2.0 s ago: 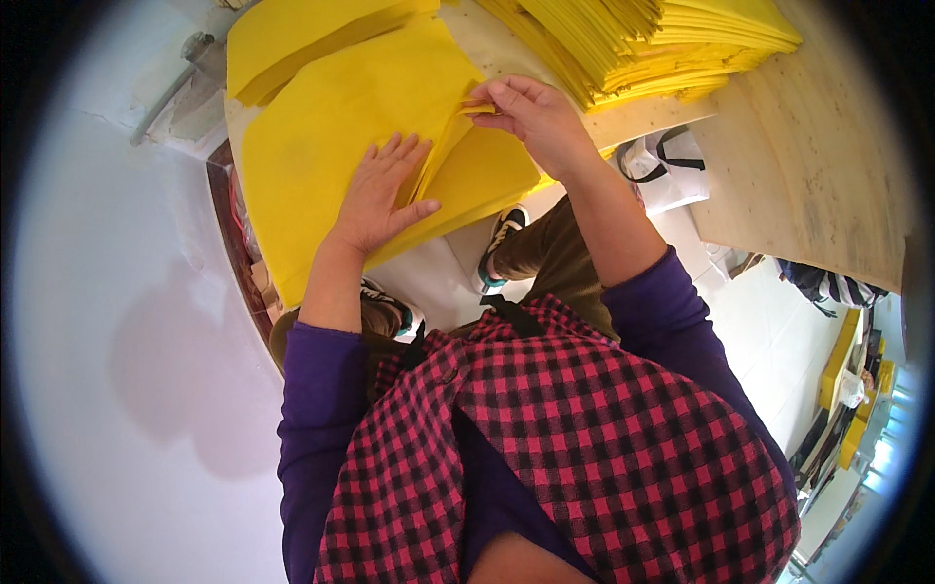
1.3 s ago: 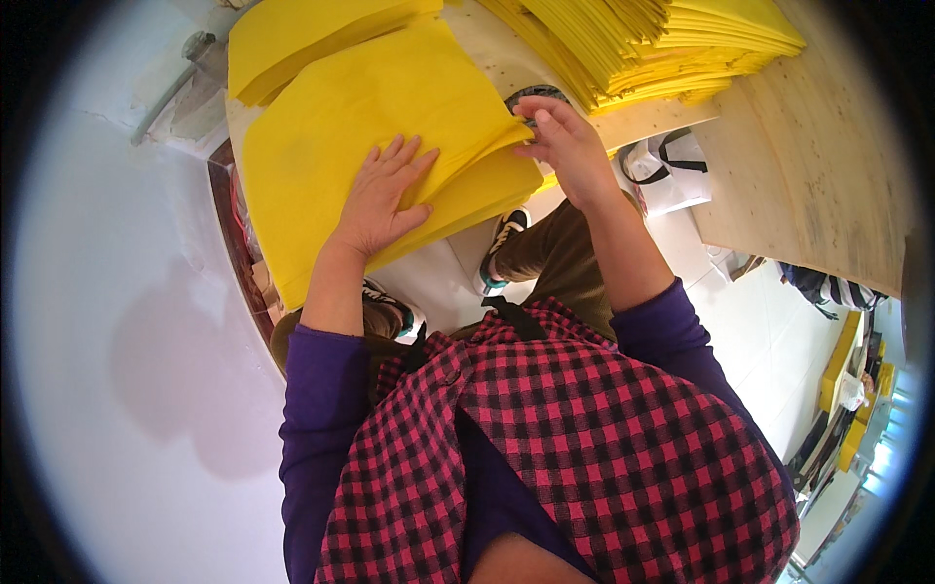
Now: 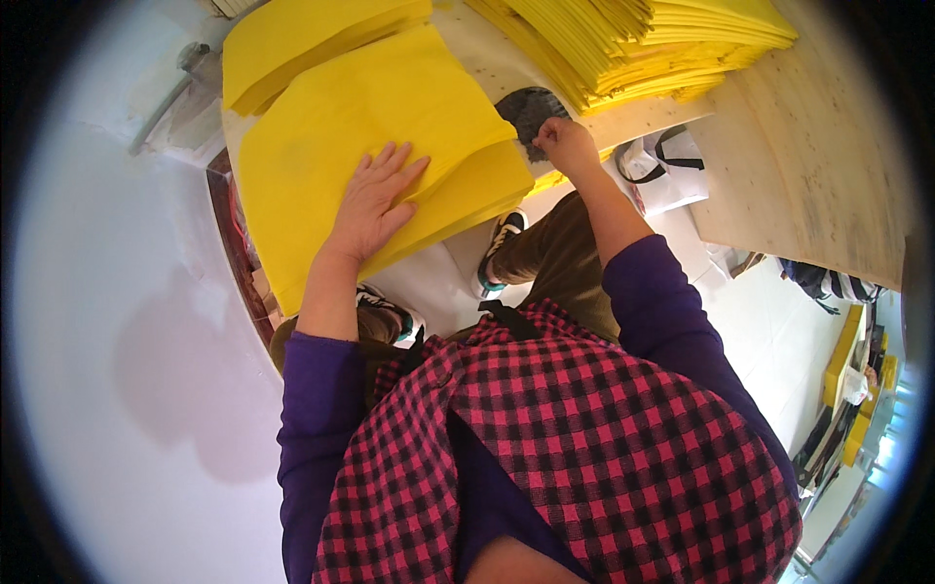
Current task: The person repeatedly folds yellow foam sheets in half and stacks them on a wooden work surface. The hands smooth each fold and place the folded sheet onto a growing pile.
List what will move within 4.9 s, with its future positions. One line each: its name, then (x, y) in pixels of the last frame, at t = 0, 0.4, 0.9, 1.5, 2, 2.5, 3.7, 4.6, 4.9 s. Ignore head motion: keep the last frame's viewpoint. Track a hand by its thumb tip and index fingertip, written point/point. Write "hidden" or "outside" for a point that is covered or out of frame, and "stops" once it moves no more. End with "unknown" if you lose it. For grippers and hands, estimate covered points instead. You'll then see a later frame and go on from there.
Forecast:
bunch of yellow sheets: (365, 137) (365, 137) (365, 137) (366, 137) (365, 136) (365, 138) (366, 138) (352, 149) (347, 147)
right hand: (536, 143)/(543, 141) (537, 150)/(535, 142) (517, 172)/(518, 164) (498, 141)/(500, 130) (465, 107)/(469, 108) (510, 121)/(505, 86) (501, 159)/(481, 145) (503, 149)/(490, 138) (506, 142)/(494, 133)

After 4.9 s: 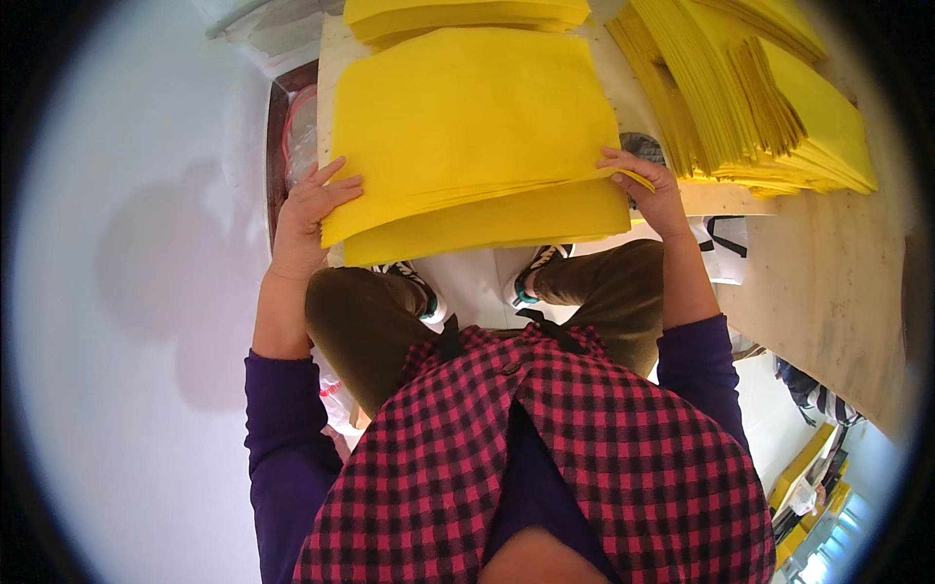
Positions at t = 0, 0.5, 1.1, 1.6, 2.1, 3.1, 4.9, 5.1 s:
left hand: (351, 212)/(361, 189) (350, 221)/(359, 201) (339, 185)/(346, 185) (331, 184)/(336, 201) (337, 182)/(334, 209) (335, 181)/(333, 201) (411, 161)/(372, 128) (414, 161)/(374, 127)
right hand: (612, 176)/(606, 164) (620, 175)/(614, 163) (608, 153)/(604, 147) (604, 147)/(603, 146) (602, 150)/(614, 164) (441, 199)/(452, 133) (534, 166)/(563, 117) (434, 207)/(447, 138)

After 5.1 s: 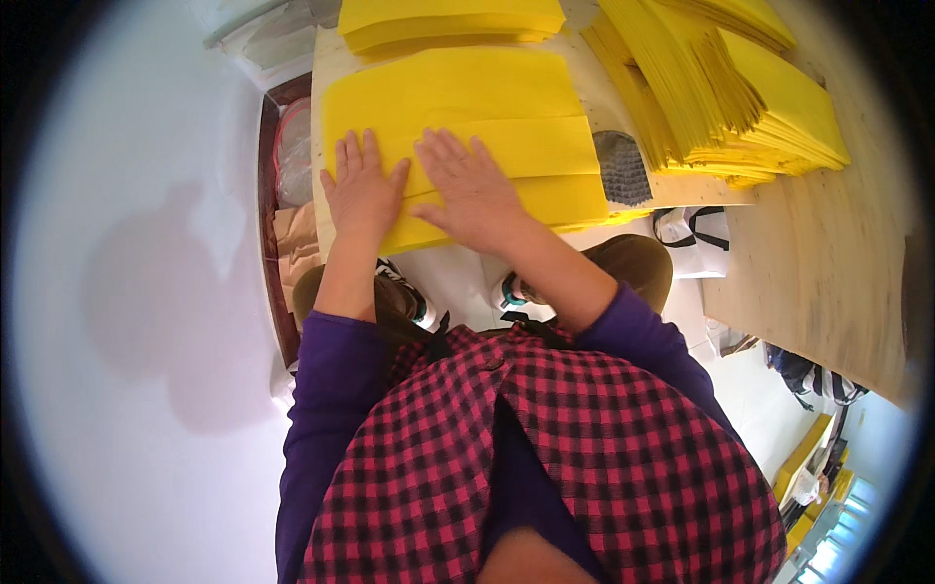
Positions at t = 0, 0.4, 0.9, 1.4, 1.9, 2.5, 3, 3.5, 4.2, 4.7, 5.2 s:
bunch of yellow sheets: (456, 126) (453, 122) (456, 121) (456, 121) (456, 123) (461, 127) (458, 128) (454, 123) (463, 145) stops
left hand: (402, 163)/(365, 132) (402, 164)/(365, 132) (294, 181)/(288, 165) (335, 204)/(351, 196) (307, 167)/(320, 160) (329, 131)/(325, 119) (327, 114)/(334, 107) (335, 102)/(338, 91) (336, 155)/(338, 148) (378, 102)/(385, 80) (444, 143)/(437, 113)
right hand: (423, 204)/(434, 139) (518, 174)/(537, 131) (582, 171)/(600, 134) (614, 165)/(585, 173) (598, 128)/(581, 133) (566, 100)/(580, 92) (563, 82)/(565, 81) (553, 73)/(552, 71) (571, 119)/(569, 108) (569, 118)/(567, 110) (568, 125)/(566, 113)

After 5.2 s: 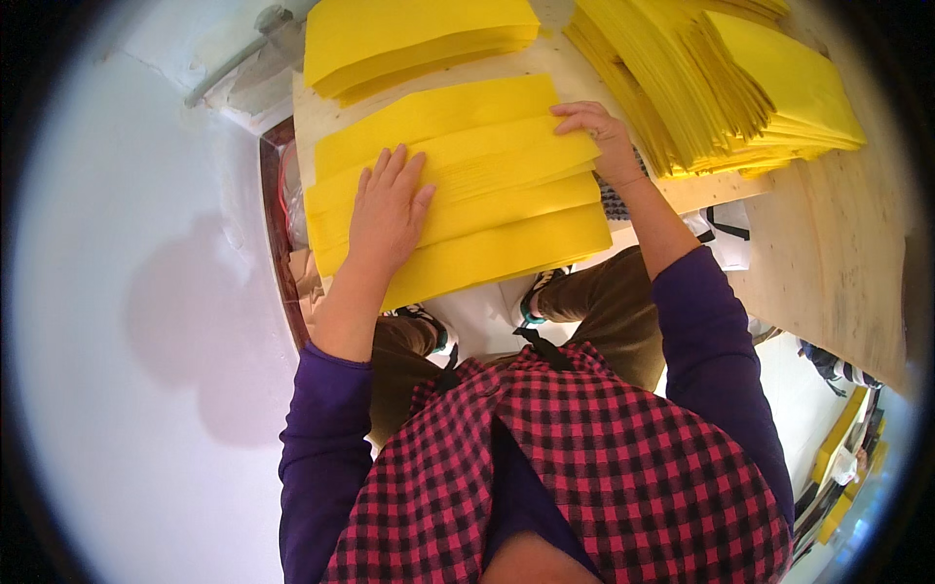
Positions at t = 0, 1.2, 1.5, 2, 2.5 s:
left hand: (428, 188)/(418, 156) (429, 193)/(420, 160) (431, 197)/(421, 163) (453, 160)/(430, 133) (382, 189)/(339, 170)
right hand: (560, 143)/(554, 131) (445, 158)/(458, 110) (445, 183)/(467, 131) unknown

